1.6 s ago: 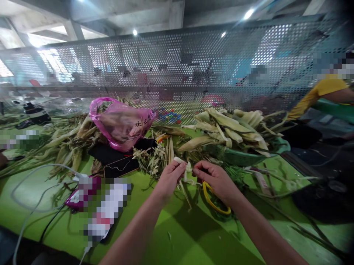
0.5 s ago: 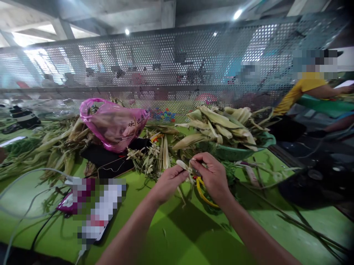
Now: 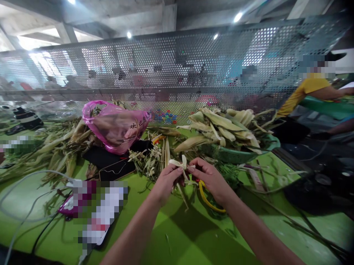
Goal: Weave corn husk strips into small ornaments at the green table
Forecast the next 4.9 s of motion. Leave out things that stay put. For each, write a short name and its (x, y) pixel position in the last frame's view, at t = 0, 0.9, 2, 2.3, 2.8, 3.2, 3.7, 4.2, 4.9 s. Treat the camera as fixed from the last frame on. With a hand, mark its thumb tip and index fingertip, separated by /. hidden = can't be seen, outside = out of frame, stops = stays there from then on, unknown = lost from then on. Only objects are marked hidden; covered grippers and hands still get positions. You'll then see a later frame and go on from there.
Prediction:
left hand: (183, 167)/(184, 172) (182, 165)/(179, 173) (184, 166)/(186, 165) (185, 167)/(182, 168) (187, 167)/(183, 170) (185, 168)/(179, 171) (184, 176)/(184, 166) (184, 177)/(190, 177) (182, 175)/(181, 180)
right hand: (189, 167)/(191, 171) (192, 169)/(196, 176) (191, 169)/(189, 165) (187, 168)/(186, 169) (184, 172)/(184, 169) (186, 171)/(187, 170) (185, 171)/(185, 172) (189, 168)/(190, 166) (189, 171)/(193, 179)

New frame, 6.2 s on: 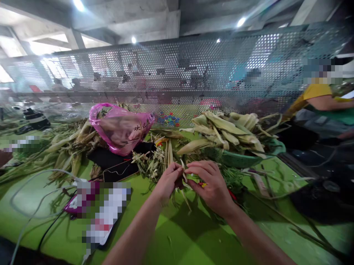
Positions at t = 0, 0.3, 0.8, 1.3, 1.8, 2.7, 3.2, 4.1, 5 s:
woven corn husk ornament: (184, 176) (187, 174) (192, 174) (191, 174) (190, 175) (193, 174) (191, 183) (170, 173) (165, 173)
left hand: (184, 168)/(181, 172) (189, 171)/(185, 174) (193, 176)/(193, 175) (192, 174)/(192, 177) (190, 175)/(190, 175) (191, 180)/(184, 182) (195, 182)/(195, 179) (172, 162)/(167, 165) (167, 161)/(163, 164)
right hand: (190, 177)/(187, 173) (191, 174)/(189, 176) (193, 170)/(197, 174) (192, 173)/(192, 171) (193, 171)/(193, 173) (200, 165)/(202, 168) (193, 174)/(193, 177) (182, 182)/(184, 185) (179, 182)/(183, 184)

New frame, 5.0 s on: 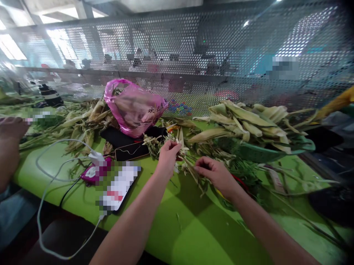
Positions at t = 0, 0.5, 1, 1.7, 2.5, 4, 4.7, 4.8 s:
woven corn husk ornament: (180, 156) (181, 158) (180, 157) (179, 156) (186, 159) (188, 159) (199, 161) (200, 161)
left hand: (183, 145)/(178, 148) (184, 147)/(179, 149) (181, 144)/(177, 147) (179, 144)/(177, 147) (193, 152)/(186, 154) (193, 151)/(188, 153) (201, 160)/(196, 154) (202, 160)/(196, 155)
right hand: (194, 167)/(197, 169) (193, 167)/(197, 170) (190, 174)/(193, 174) (195, 169)/(197, 171) (198, 164)/(198, 165) (194, 165)/(196, 170) (206, 157)/(207, 158) (206, 157)/(206, 158)

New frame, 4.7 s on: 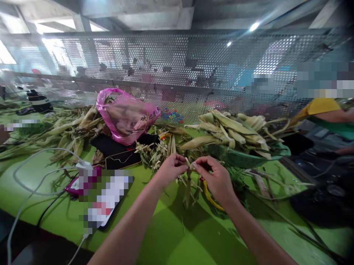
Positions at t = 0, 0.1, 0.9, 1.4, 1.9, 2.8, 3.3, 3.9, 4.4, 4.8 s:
woven corn husk ornament: (189, 168) (190, 168) (189, 169) (189, 170) (194, 169) (196, 169) (186, 164) (193, 168) stops
left hand: (191, 167)/(186, 161) (191, 167)/(186, 162) (193, 168)/(190, 168) (194, 169)/(190, 167) (199, 172)/(192, 172) (199, 172)/(197, 169) (190, 160)/(185, 161) (199, 168)/(194, 168) (195, 165)/(191, 165) (197, 165)/(191, 164)

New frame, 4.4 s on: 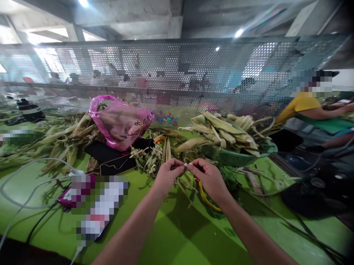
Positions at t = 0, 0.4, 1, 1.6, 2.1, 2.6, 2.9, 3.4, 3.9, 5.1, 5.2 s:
woven corn husk ornament: (185, 169) (186, 169) (187, 167) (187, 170) (187, 169) (175, 164) (171, 163) (167, 164) (180, 195) stops
long pale corn husk strip: (168, 150) (168, 150) (168, 150) (168, 150) (168, 150) (168, 150) (168, 150) (168, 150) (157, 152) (168, 148) (170, 146)
left hand: (188, 166)/(184, 167) (189, 166)/(184, 166) (188, 167)/(183, 166) (191, 170)/(185, 171) (191, 169)/(184, 169) (177, 161)/(173, 162) (174, 158)/(170, 160) (171, 157)/(169, 160) (189, 193)/(186, 194) (168, 167)/(168, 163) unknown
right hand: (189, 165)/(190, 169) (189, 167)/(190, 169) (188, 167)/(188, 168) (189, 166)/(190, 169) (187, 165)/(189, 170) (235, 158)/(237, 155) (206, 178)/(205, 178) (190, 169)/(185, 167) (171, 164)/(172, 165) (173, 162)/(175, 166) (176, 160)/(177, 165)

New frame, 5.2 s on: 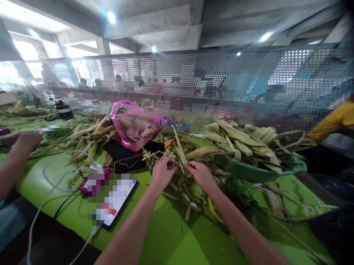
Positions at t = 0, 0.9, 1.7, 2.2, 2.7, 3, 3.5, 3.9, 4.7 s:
long pale corn husk strip: (180, 151) (168, 151) (164, 150) (169, 150) (162, 150) (164, 153) (172, 157) (156, 157) (155, 164)
yellow-handled scissors: (214, 210) (214, 210) (214, 210) (214, 210) (214, 210) (214, 210) (214, 210) (215, 205) (234, 209)
right hand: (185, 166)/(186, 171) (181, 165)/(184, 168) (179, 166)/(182, 167) (180, 169)/(184, 163) (179, 171)/(177, 167) (180, 166)/(181, 166) (195, 160)/(195, 158) (224, 207)/(221, 199) (221, 202)/(215, 184)

